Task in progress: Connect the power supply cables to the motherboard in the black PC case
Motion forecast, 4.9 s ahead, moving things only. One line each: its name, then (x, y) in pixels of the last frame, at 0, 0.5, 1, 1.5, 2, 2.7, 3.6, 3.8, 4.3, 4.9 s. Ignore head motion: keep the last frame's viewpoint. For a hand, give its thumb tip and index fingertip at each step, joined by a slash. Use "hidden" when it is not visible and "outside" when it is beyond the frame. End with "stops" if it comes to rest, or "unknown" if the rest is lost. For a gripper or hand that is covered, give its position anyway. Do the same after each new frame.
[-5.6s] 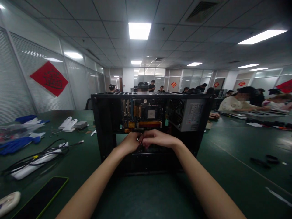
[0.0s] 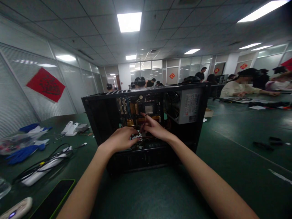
left hand: (139, 138)/(139, 136) (140, 130)/(143, 130) (139, 129)/(141, 128) (140, 130)/(143, 128) (138, 130)/(140, 131) (140, 130)/(142, 131) (145, 132)/(148, 135) (146, 133)/(150, 135) (147, 136)/(149, 134) (143, 129)/(144, 127)
right hand: (142, 128)/(140, 113) (145, 124)/(141, 123) (142, 131)/(138, 130) (142, 133)/(139, 133) (140, 128)/(139, 130) (144, 126)/(143, 124) (144, 123)/(145, 124) (143, 123)/(144, 125) (143, 122)/(144, 123) (142, 120)/(144, 126)

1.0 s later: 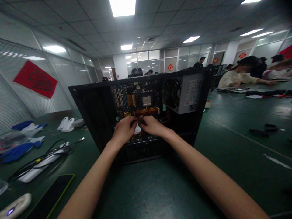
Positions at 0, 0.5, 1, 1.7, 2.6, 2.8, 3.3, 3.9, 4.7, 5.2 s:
red, yellow and black power cable with white Molex plugs: (139, 121) (140, 122) (137, 120) (141, 119) (144, 121) (145, 122) (145, 121) (142, 116) (139, 114) (138, 116)
left hand: (137, 122)/(139, 121) (138, 123)/(141, 121) (136, 123)/(137, 124) (137, 123)/(140, 124) (143, 125)/(146, 128) (144, 126)/(149, 127) (145, 129)/(147, 126) (140, 122)/(142, 120) (133, 116)/(135, 118) (138, 123)/(137, 119)
right hand: (140, 124)/(135, 123) (140, 126)/(137, 126) (137, 121)/(137, 123) (142, 119)/(141, 117) (141, 115)/(142, 116) (140, 116)/(142, 117) (141, 115)/(142, 115) (139, 112)/(141, 119) (142, 112)/(143, 114) (140, 114)/(141, 115)

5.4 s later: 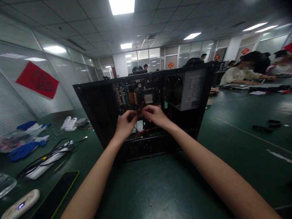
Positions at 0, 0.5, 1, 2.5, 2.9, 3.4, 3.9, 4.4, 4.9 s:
red, yellow and black power cable with white Molex plugs: (140, 113) (140, 113) (140, 112) (141, 115) (139, 114) (138, 110) (145, 106) (133, 114) (133, 114)
left hand: (138, 117)/(138, 115) (137, 116)/(138, 115) (136, 115)/(136, 115) (135, 117)/(136, 116) (136, 120)/(138, 121) (132, 114)/(133, 109) (139, 118)/(140, 121) (126, 108)/(129, 112) (125, 109)/(126, 111)
right hand: (142, 112)/(143, 113) (142, 112)/(142, 113) (142, 113)/(142, 115) (139, 120)/(134, 115) (141, 114)/(137, 111) (142, 112)/(139, 107) (153, 101)/(148, 99) (138, 119)/(138, 126) (139, 125)/(138, 128)

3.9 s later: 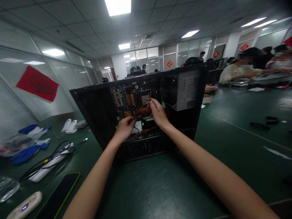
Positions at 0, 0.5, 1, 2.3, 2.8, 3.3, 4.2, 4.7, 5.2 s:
red, yellow and black power cable with white Molex plugs: (143, 108) (131, 115) (131, 116) (133, 116) (133, 116) (132, 115) (133, 114) (133, 114) (130, 113)
left hand: (137, 119)/(138, 122) (124, 110)/(127, 113) (123, 111)/(124, 113) (135, 118)/(133, 117) (134, 118)/(133, 118) (132, 118)/(132, 118) (130, 117)/(129, 119) (129, 115)/(130, 114) (123, 114)/(122, 112)
right hand: (150, 102)/(146, 101) (136, 120)/(136, 128) (137, 127)/(136, 129) (139, 115)/(139, 117) (138, 117)/(136, 116) (139, 114)/(138, 113) (144, 108)/(144, 108) (144, 104)/(152, 111) (139, 115)/(139, 117)

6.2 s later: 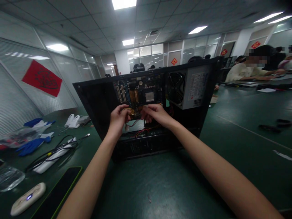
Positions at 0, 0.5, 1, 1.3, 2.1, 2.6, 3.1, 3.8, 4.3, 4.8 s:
red, yellow and black power cable with white Molex plugs: (135, 114) (164, 172) (149, 157) stops
red, yellow and black power cable with black SATA plugs: (141, 131) (140, 126) (139, 122) (139, 113) (137, 111) (142, 114) (141, 110) (129, 114) (132, 122) (135, 125)
left hand: (129, 110)/(129, 106) (155, 137)/(159, 137) (138, 121)/(140, 123) (138, 111)/(138, 112) (134, 111)/(136, 97) (143, 123)/(142, 104) (138, 116)/(139, 118) (126, 107)/(129, 104) (135, 112)/(136, 112) unknown
right hand: (142, 108)/(141, 113) (159, 93)/(154, 106) (139, 118)/(138, 122) (142, 108)/(146, 115) (143, 115)/(140, 107) (147, 111)/(148, 116) (154, 103)/(158, 109) (140, 119)/(138, 112) (140, 120)/(134, 112) (140, 121)/(136, 114)

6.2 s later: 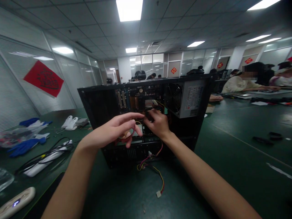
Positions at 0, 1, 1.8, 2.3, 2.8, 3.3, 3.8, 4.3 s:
red, yellow and black power cable with black SATA plugs: (136, 125) (147, 141) (118, 157) (126, 177) (123, 173) (121, 170) (123, 178) (123, 179)
left hand: (138, 125)/(145, 118) (154, 147)/(168, 142) (122, 147)/(119, 152) (145, 135)/(149, 136) unknown
right hand: (145, 117)/(145, 115) (138, 126)/(139, 126) unknown

